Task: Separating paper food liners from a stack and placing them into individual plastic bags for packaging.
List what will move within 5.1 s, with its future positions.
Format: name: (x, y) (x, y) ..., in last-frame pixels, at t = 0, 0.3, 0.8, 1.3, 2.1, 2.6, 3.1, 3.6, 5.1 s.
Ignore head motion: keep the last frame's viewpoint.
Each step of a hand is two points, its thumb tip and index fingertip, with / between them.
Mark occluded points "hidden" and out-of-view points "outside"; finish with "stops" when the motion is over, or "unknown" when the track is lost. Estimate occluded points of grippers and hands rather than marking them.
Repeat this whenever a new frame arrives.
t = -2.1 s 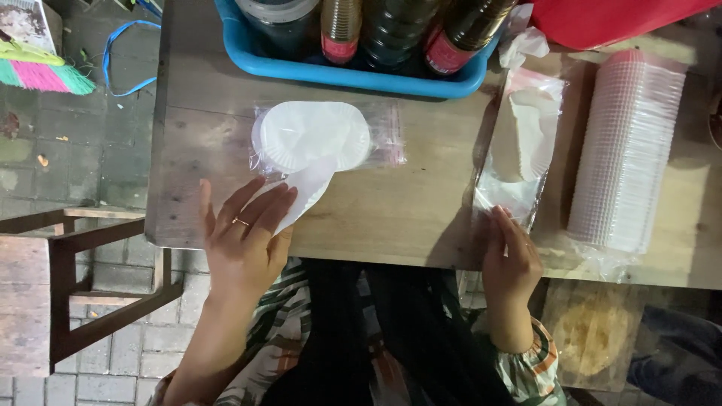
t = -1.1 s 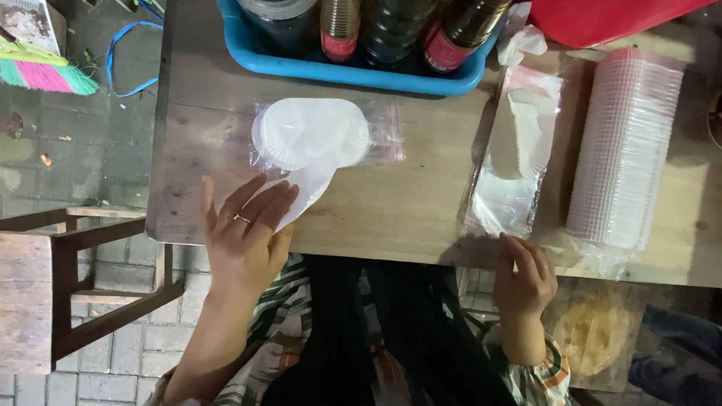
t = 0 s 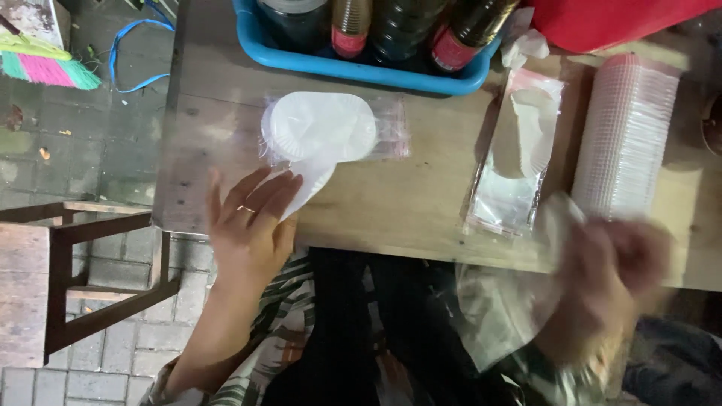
white oval paper liner: (298, 185) (216, 181) (301, 201) (371, 245) (498, 223) (493, 218) (495, 218) (477, 215) (423, 212)
clear plastic bag: (513, 295) (362, 151) (330, 192) (330, 192) (342, 206) (298, 197) (314, 137) (302, 114) (308, 117)
left hand: (288, 197)/(296, 183) (216, 203)/(219, 182) (280, 221)/(285, 196) (365, 287)/(356, 231) (347, 254)/(371, 229) (303, 215)/(331, 190) (298, 149)/(322, 145) (362, 164)/(354, 133) (326, 161)/(330, 151)
right hand: (598, 240)/(608, 234) (433, 136)/(446, 111) (415, 191)/(460, 148) (394, 250)/(404, 210) (517, 244)/(530, 236) (512, 240)/(525, 228) (512, 238)/(528, 230) (499, 237)/(511, 224) (451, 243)/(451, 226)

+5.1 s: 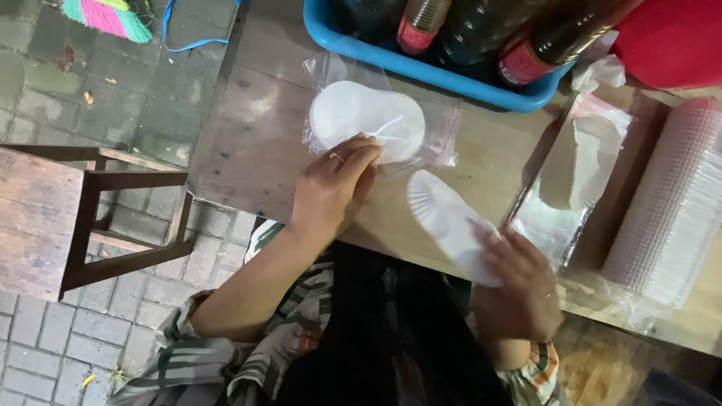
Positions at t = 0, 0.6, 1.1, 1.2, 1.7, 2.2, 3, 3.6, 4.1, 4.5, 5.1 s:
white oval paper liner: (457, 228) (416, 209) (410, 207) (410, 208) (404, 223) (410, 240) (456, 278) (430, 266) (432, 266) (431, 265) (422, 271)
clear plastic bag: (361, 111) (353, 110) (353, 115) (354, 115) (354, 130) (355, 132) (416, 283) (413, 264) (415, 265) (418, 266) (411, 270)
left hand: (369, 158)/(376, 150) (371, 161)/(368, 158) (378, 171)/(378, 171) (379, 171)/(377, 172) (369, 180)/(371, 179) (384, 202)/(386, 200) (373, 288)/(401, 254) (385, 239)/(405, 205) (393, 243)/(411, 213) (403, 253)/(415, 223) (394, 245)/(413, 223)
right hand: (480, 265)/(485, 248) (426, 254)/(420, 244) (406, 234)/(399, 222) (408, 238)/(399, 221) (410, 256)/(394, 240) (412, 279)/(398, 266) (461, 271)/(475, 259) (428, 265)/(438, 241) (427, 263)/(433, 241) (429, 261)/(431, 240) (449, 259)/(452, 252)

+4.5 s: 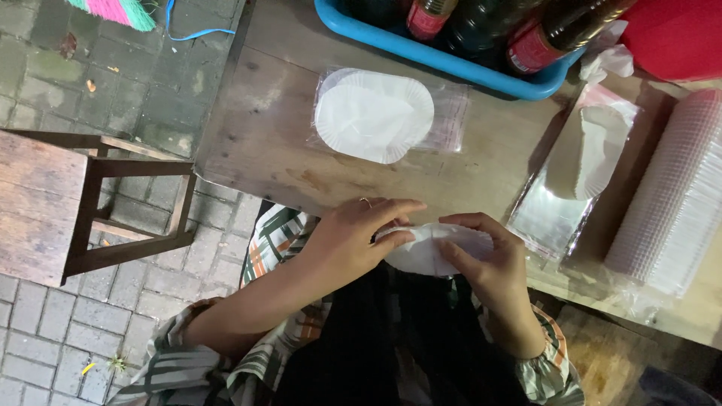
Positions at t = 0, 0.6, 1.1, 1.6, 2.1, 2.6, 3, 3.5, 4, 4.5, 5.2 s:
white oval paper liner: (435, 249) (427, 254) (424, 256) (406, 258) (399, 255) (398, 251) (403, 255) (395, 248) (387, 246) (385, 253) (383, 244)
clear plastic bag: (423, 248) (416, 252) (417, 254) (406, 256) (403, 253) (404, 251) (408, 253) (400, 248) (396, 245) (398, 247) (392, 243)
left hand: (409, 235)/(421, 205) (400, 227)/(420, 205) (404, 228)/(415, 214) (407, 226)/(411, 220) (408, 223)/(409, 219) (408, 215)/(405, 215) (410, 224)/(408, 224) (406, 212)/(405, 212) (405, 215)/(406, 214) (408, 213)/(410, 213) (408, 212)/(410, 209)
right hand: (434, 245)/(436, 225) (454, 243)/(457, 236) (452, 246)/(456, 237) (433, 244)/(436, 235) (440, 240)/(445, 234) (440, 242)/(445, 236) (445, 241)/(447, 233) (433, 236)/(434, 230) (425, 235)/(420, 227) (430, 234)/(423, 230) (411, 234)/(410, 230)

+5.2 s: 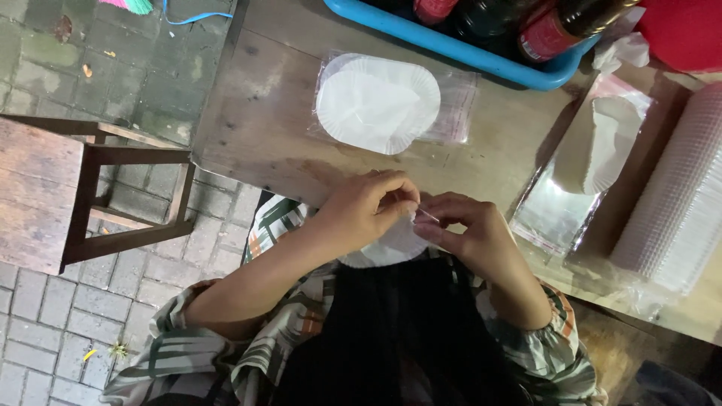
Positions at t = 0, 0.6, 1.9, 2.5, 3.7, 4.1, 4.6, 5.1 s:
white oval paper liner: (386, 238) (392, 233) (409, 213) (421, 190) (408, 170) (436, 172) (430, 182) (409, 182)
clear plastic bag: (395, 237) (399, 233) (412, 215) (421, 195) (388, 164) (447, 142) (443, 163) (416, 175)
left hand: (412, 206)/(414, 202) (418, 208)/(417, 209) (375, 196)/(385, 167) (373, 184)/(370, 128) (414, 211)/(408, 218) (433, 220)/(413, 226) (434, 219)/(424, 226) (443, 236)/(420, 240)
right hand: (415, 229)/(414, 224) (417, 231)/(413, 230) (439, 227)/(447, 231) (446, 207)/(463, 228) (430, 203)/(437, 221) (434, 203)/(447, 215) (431, 201)/(451, 230) (433, 203)/(449, 226)

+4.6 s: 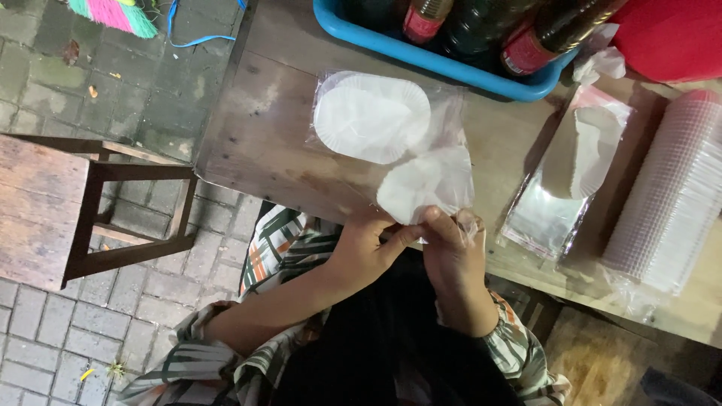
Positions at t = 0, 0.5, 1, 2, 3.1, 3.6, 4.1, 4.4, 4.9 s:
white oval paper liner: (423, 187) (402, 187) (403, 194) (399, 186) (403, 239) (393, 237) (392, 226) stops
clear plastic bag: (434, 169) (409, 181) (405, 194) (403, 181) (405, 236) (397, 234) (396, 224) stops
left hand: (427, 222)/(417, 229) (435, 237)/(414, 243) (365, 188)/(375, 194) (433, 225)/(428, 225) (432, 235)/(435, 206) (424, 200)/(424, 198) (415, 188)/(416, 189) stops
right hand: (425, 206)/(445, 233) (426, 207)/(442, 229) (428, 207)/(439, 223) (429, 203)/(430, 219) (427, 239)/(421, 227) (410, 226)/(411, 228) (421, 221)/(419, 223) (420, 215)/(418, 219) (406, 207)/(417, 220)

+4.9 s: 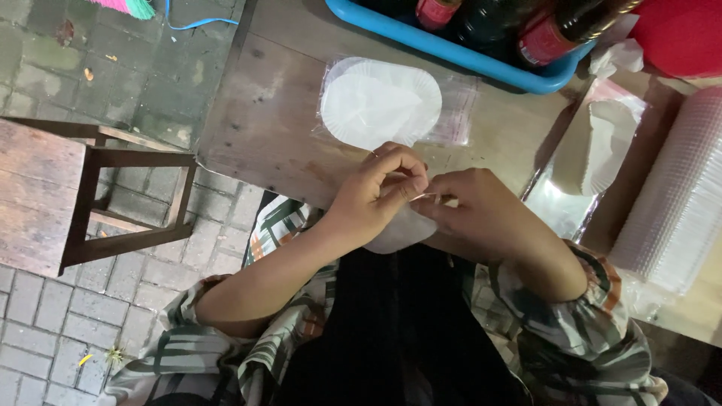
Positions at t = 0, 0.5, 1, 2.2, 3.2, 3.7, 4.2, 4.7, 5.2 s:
white oval paper liner: (397, 224) (390, 222) (422, 178) (388, 202) (381, 102) (385, 94) (383, 99) (407, 95) (410, 90)
clear plastic bag: (400, 223) (395, 220) (437, 182) (395, 203) (391, 103) (396, 97) (395, 101) (414, 98) (423, 94)
left hand: (426, 181)/(423, 182) (429, 180)/(428, 178) (383, 178)/(379, 169) (355, 196)/(354, 195) (396, 145)/(420, 115) (418, 157)/(429, 108) (418, 158)/(428, 107) (423, 186)/(438, 126) (493, 262)/(516, 207)
right hand: (412, 203)/(423, 217) (406, 202)/(413, 214) (444, 194)/(458, 182) (440, 216)/(473, 175) (487, 130)/(529, 87) (535, 184)/(571, 151) (579, 226)/(618, 198) (636, 231)/(659, 217) (583, 164)/(592, 149)

